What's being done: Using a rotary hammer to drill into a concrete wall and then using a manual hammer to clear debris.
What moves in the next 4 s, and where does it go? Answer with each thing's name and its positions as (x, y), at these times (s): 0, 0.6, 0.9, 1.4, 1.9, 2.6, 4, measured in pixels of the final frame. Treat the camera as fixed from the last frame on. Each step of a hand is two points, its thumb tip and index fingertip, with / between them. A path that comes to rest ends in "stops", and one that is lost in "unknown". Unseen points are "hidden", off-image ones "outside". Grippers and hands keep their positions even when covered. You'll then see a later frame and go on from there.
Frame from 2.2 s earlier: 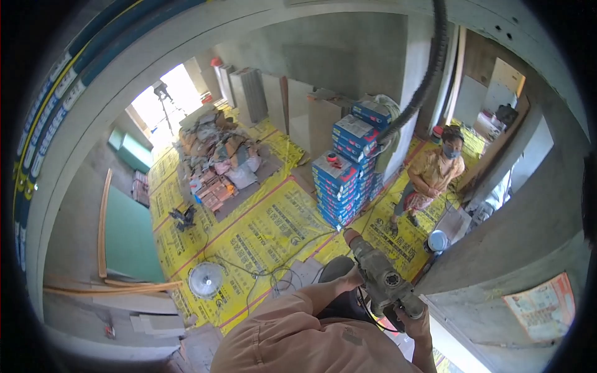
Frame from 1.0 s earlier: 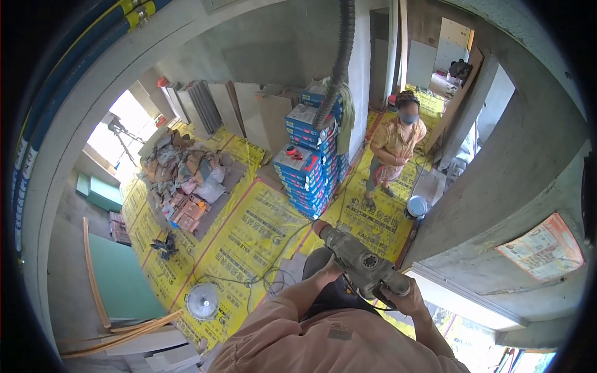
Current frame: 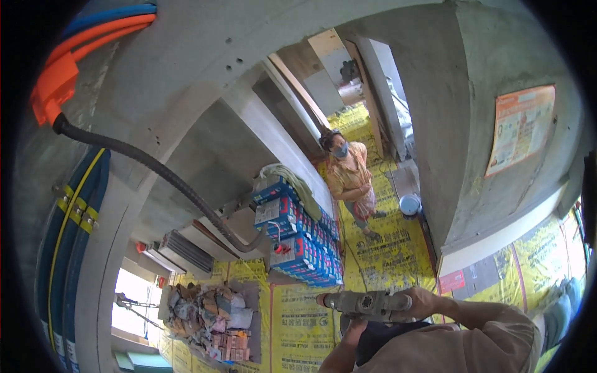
left hand: (367, 315)/(370, 306) (367, 304)/(371, 295) (382, 308)/(383, 297) (376, 291)/(375, 284) (370, 308)/(371, 300) (366, 315)/(368, 306) (364, 311)/(367, 302)

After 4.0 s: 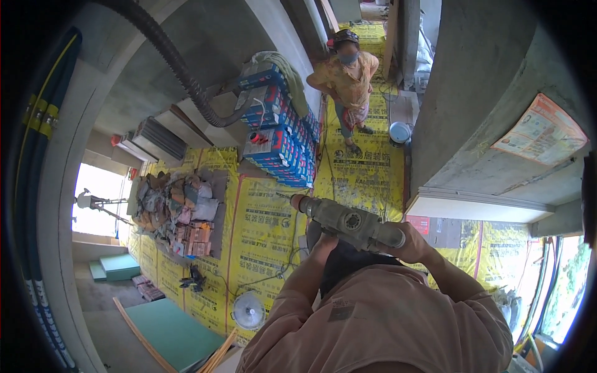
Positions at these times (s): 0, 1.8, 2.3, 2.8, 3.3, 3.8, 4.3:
grey-green rotary hammer drill: (346, 224) (337, 215) (384, 121) (365, 64) (342, 55) (338, 51) (328, 45)
left hand: (336, 226)/(340, 216) (327, 217)/(322, 212) (343, 110)/(336, 104) (315, 41)/(307, 29) (295, 39)/(289, 32) (276, 35)/(269, 35) (264, 35)/(253, 40)
right hand: (379, 249)/(379, 236) (385, 229)/(386, 206) (448, 166)/(442, 151) (418, 158)/(414, 144) (399, 132)/(390, 125) (407, 101)/(393, 93) (400, 76)/(384, 73)

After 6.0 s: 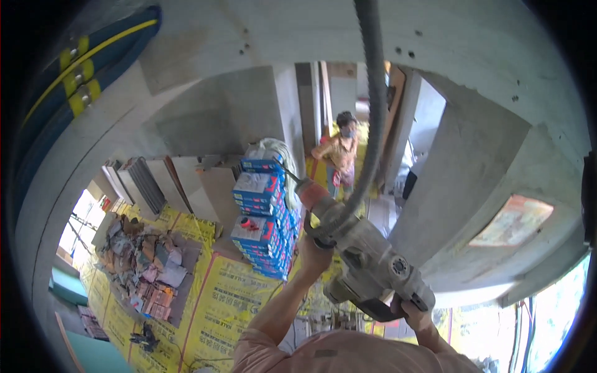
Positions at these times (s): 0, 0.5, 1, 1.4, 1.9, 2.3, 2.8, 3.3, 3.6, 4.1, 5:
grey-green rotary hammer drill: (367, 259) (410, 220) (392, 219) (364, 229) (348, 201) (359, 229) (341, 224) (338, 213) (324, 198) (357, 208) (346, 178)
left hand: (334, 238)/(329, 229) (392, 193)/(381, 181) (360, 179)/(364, 170) (338, 179)/(334, 176) (325, 158)/(315, 162) (326, 182)/(318, 179) (309, 173)/(304, 171) (308, 153)/(307, 152) (293, 157)/(292, 156) (312, 167)/(302, 160) (298, 146)/(287, 142)
right hand: (404, 303)/(397, 296) (437, 293)/(430, 285) (406, 309)/(399, 298) (370, 326)/(365, 300) (367, 294)/(361, 271) (366, 340)/(364, 310) (339, 329)/(345, 305) (354, 334)/(373, 287) (366, 283)/(365, 246) (402, 287)/(395, 265) (391, 233)/(387, 229)

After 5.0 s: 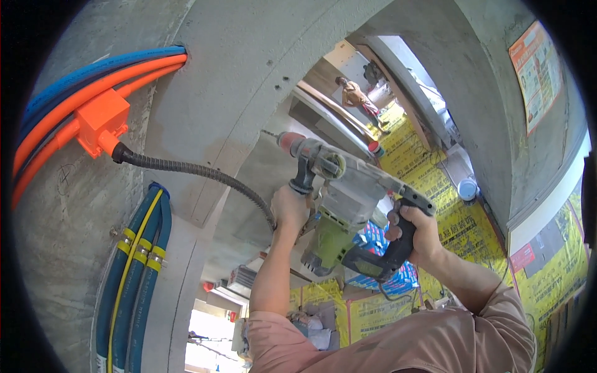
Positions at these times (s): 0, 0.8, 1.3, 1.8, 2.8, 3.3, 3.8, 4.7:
grey-green rotary hammer drill: (347, 191) (336, 186) (324, 180) (339, 206) (332, 240) (311, 242) (279, 233) (340, 219)
left hand: (308, 194)/(300, 196) (301, 190)/(294, 190) (290, 186)/(282, 186) (298, 205)/(290, 208) (300, 220)/(301, 216) (278, 217)/(281, 210) (269, 212)/(278, 205) (301, 214)/(300, 211)
right hand: (402, 209)/(400, 207) (386, 194)/(382, 197) (368, 179)/(363, 184) (390, 211)/(382, 212) (368, 297)/(361, 285) (318, 327)/(323, 301) (238, 287)/(247, 267) (387, 241)/(381, 232)

